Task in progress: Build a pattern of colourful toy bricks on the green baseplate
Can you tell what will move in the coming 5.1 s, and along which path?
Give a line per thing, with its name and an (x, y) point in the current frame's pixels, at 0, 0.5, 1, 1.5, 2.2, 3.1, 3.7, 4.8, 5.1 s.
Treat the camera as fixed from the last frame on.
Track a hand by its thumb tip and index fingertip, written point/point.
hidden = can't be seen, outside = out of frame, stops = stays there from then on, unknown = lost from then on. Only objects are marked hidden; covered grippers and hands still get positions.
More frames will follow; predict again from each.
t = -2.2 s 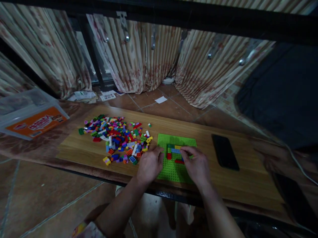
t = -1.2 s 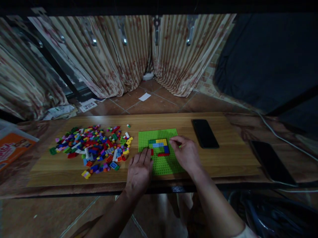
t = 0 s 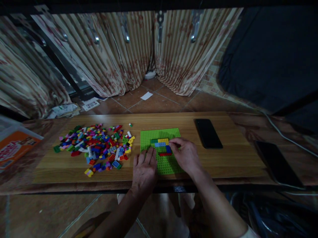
left hand: (155, 161)/(157, 151) (151, 163)/(157, 152) (150, 158)/(153, 149) (142, 154)/(147, 148) (135, 155)/(140, 149) (121, 147)/(125, 142) (76, 145)/(81, 141) (54, 150)/(62, 147) (63, 147)/(68, 145)
right hand: (171, 143)/(167, 145) (171, 144)/(168, 146) (170, 144)/(167, 144) (154, 150)/(153, 152) (152, 153)/(154, 155) (164, 139)/(165, 139) (126, 162)/(123, 162) (127, 134)/(130, 137) (124, 133)/(128, 137)

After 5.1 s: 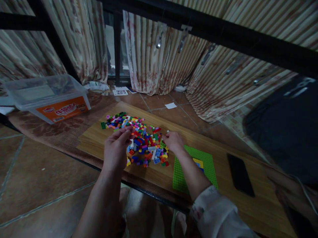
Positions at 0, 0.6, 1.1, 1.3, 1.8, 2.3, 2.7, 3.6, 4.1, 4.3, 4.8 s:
white brick: (172, 142) (184, 145) (198, 150) (201, 168) (188, 171) stops
left hand: (133, 131)/(132, 129) (152, 135)/(149, 135) (169, 147)/(169, 144) (180, 163)/(184, 162) (185, 170)/(188, 172) (187, 170)/(186, 173) (188, 170)/(185, 173) (188, 168)/(185, 172) (187, 165)/(186, 172) (187, 164)/(188, 167) (188, 169)/(188, 167)
right hand: (163, 136)/(164, 141) (167, 138)/(164, 137) (201, 152)/(197, 150) (207, 171)/(201, 170) (194, 172)/(192, 174) (197, 170)/(196, 171) (197, 173)/(196, 173) (197, 170)/(194, 175) (220, 166)/(215, 165) (216, 165)/(212, 166) (198, 170)/(204, 166)

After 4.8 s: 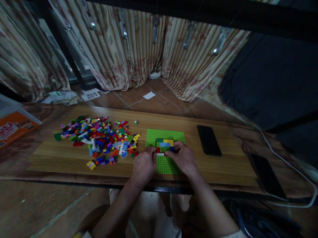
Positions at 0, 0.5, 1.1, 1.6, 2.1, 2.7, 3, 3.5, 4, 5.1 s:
grey-blue brick: hidden hidden hidden hidden hidden hidden hidden (134, 134) (159, 145) (160, 150)
left hand: (155, 154)/(157, 152) (155, 154)/(158, 154) (166, 165)/(166, 155) (149, 151)/(150, 142) (87, 134)/(88, 129) (67, 136)/(70, 133) (68, 137)/(68, 134) (98, 136)/(101, 133) (149, 157)/(152, 150) (152, 160)/(156, 150)
right hand: (167, 151)/(173, 146) (166, 152)/(172, 146) (181, 139)/(180, 141) (174, 143)/(173, 142) (168, 143)/(171, 140) (122, 153)/(118, 148) (118, 147)/(113, 144) (135, 138)/(135, 131) (162, 148)/(161, 146) (160, 149)/(160, 148)

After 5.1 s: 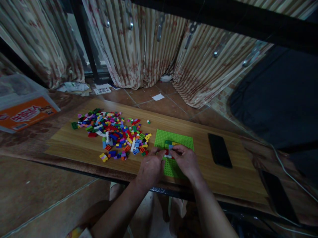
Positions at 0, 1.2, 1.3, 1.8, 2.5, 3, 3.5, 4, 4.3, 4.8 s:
right hand: (171, 151)/(171, 150) (171, 154)/(170, 152) (170, 154)/(170, 152) (168, 151)/(170, 149) (174, 152)/(169, 151) (177, 147)/(173, 146) (180, 147)/(184, 143) (175, 148)/(181, 143) (174, 148)/(181, 143) (190, 142)/(188, 142)

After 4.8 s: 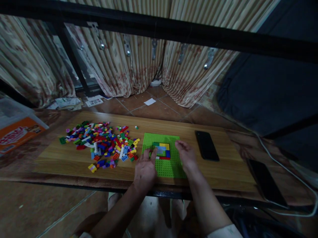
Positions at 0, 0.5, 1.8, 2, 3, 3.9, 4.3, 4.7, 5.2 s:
left hand: (151, 163)/(156, 149) (164, 161)/(162, 151) (112, 142)/(114, 139) (115, 143)/(117, 139) (154, 156)/(157, 154) (154, 156)/(157, 155) (155, 157)/(157, 154) (155, 158)/(157, 155) (152, 155)/(156, 154)
right hand: (175, 142)/(175, 142) (174, 142)/(174, 142) (130, 158)/(127, 156) (130, 155)/(126, 151) (164, 151)/(163, 152) (164, 154)/(163, 152) (166, 151)/(163, 151) (163, 154)/(160, 150) (165, 152)/(161, 146)

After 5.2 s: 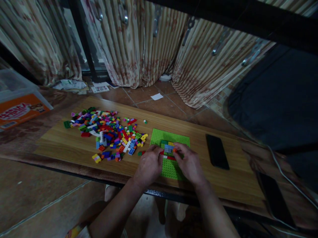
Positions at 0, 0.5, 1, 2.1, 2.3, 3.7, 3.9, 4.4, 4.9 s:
small red brick: (143, 153) (143, 153) (143, 153) (143, 153) (143, 153) (169, 153) (165, 152) (162, 152) (166, 153)
left hand: (161, 154)/(165, 153) (164, 158)/(168, 152) (162, 157)/(166, 152) (124, 126)/(126, 124) (110, 124)/(111, 124) (157, 157)/(161, 153) (157, 157)/(161, 152) (157, 159)/(161, 154) (157, 159)/(162, 155)
right hand: (175, 152)/(172, 145) (173, 153)/(170, 144) (175, 148)/(181, 143) (178, 142)/(175, 140) (155, 151)/(152, 150) (168, 155)/(167, 151) (165, 153)/(164, 151) (165, 154)/(163, 151) (169, 151)/(166, 150)

